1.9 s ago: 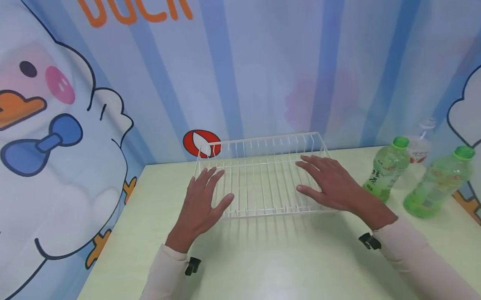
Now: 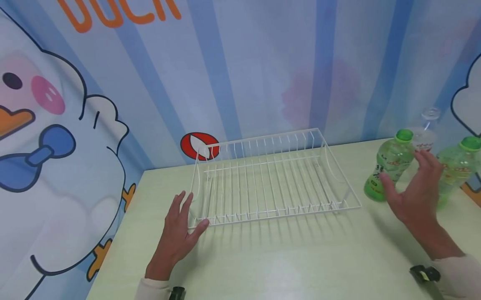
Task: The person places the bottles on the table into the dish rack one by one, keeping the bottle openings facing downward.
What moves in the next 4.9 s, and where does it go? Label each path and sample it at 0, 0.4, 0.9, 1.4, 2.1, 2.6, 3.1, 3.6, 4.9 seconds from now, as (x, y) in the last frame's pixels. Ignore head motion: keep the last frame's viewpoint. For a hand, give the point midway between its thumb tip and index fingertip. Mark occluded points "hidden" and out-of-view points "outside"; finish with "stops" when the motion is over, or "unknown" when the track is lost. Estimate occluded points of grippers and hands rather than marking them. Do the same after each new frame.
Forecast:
green tea bottle with white label: (390, 164) (390, 164) (390, 164) (390, 164) (390, 164) (390, 163) (391, 163) (395, 163) (397, 152)
right hand: (385, 162) (386, 162) (386, 166) (383, 174) (376, 175) (373, 171) (370, 172) (374, 172) (375, 163)

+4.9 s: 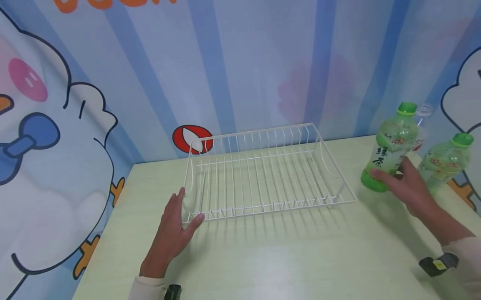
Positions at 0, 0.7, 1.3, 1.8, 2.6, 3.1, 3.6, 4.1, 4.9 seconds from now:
green tea bottle with white label: (392, 148) (394, 139) (376, 132) (363, 135) (347, 136) (340, 139) (331, 135) (323, 134) (307, 142)
right hand: (369, 159) (369, 150) (357, 148) (342, 150) (332, 153) (327, 155) (320, 151) (313, 151) (302, 157)

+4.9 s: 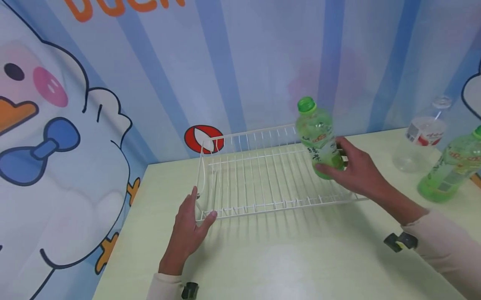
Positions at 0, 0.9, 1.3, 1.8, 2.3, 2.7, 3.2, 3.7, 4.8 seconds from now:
green tea bottle with white label: (319, 139) (308, 145) (302, 147) (294, 149) (288, 151) (284, 154) (281, 156) (278, 160) (272, 166)
right hand: (314, 154) (307, 158) (303, 158) (299, 159) (296, 159) (295, 161) (294, 163) (294, 164) (289, 166)

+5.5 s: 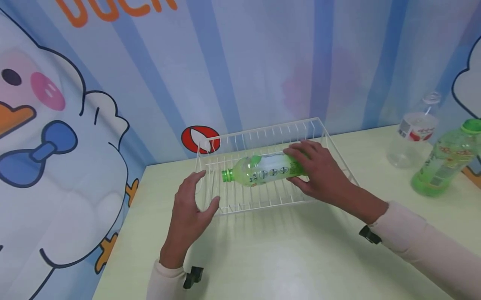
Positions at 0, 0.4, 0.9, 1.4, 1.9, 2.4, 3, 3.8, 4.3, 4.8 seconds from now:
green tea bottle with white label: (266, 168) (265, 169) (264, 171) (262, 175) (259, 178) (258, 178) (262, 172) (262, 171) stops
left hand: (215, 183) (227, 182) (237, 185) stops
right hand: (284, 164) (283, 165) (280, 166) (278, 168) (273, 170) (273, 170) (290, 151) (288, 155) (286, 154) (286, 151)

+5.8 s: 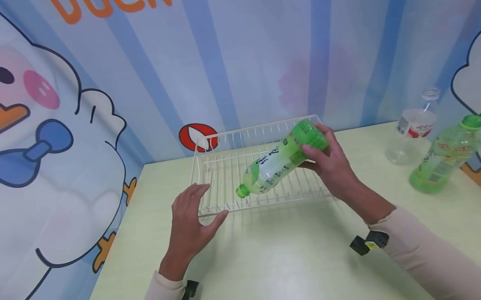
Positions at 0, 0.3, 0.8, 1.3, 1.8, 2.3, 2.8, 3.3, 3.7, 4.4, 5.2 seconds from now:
green tea bottle with white label: (280, 159) (285, 157) (297, 150) (305, 146) (304, 145) (312, 138) (319, 133) (324, 132) (325, 133) (318, 131) (317, 130)
left hand: (220, 195) (214, 199) (205, 199) stops
right hand: (299, 137) (301, 133) (311, 128) (315, 123) (313, 123) (317, 120) (321, 114) (323, 114) (321, 114) (309, 108) (310, 104)

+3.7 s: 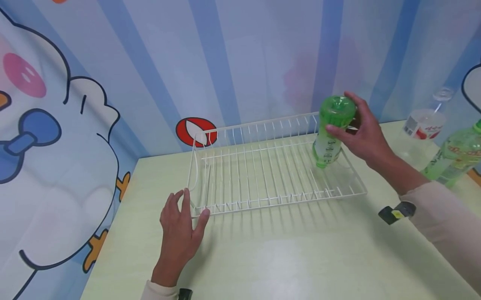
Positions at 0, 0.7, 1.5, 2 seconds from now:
green tea bottle with white label: (331, 133) (324, 130) (321, 128) (318, 128)
right hand: (328, 112) (316, 105) stops

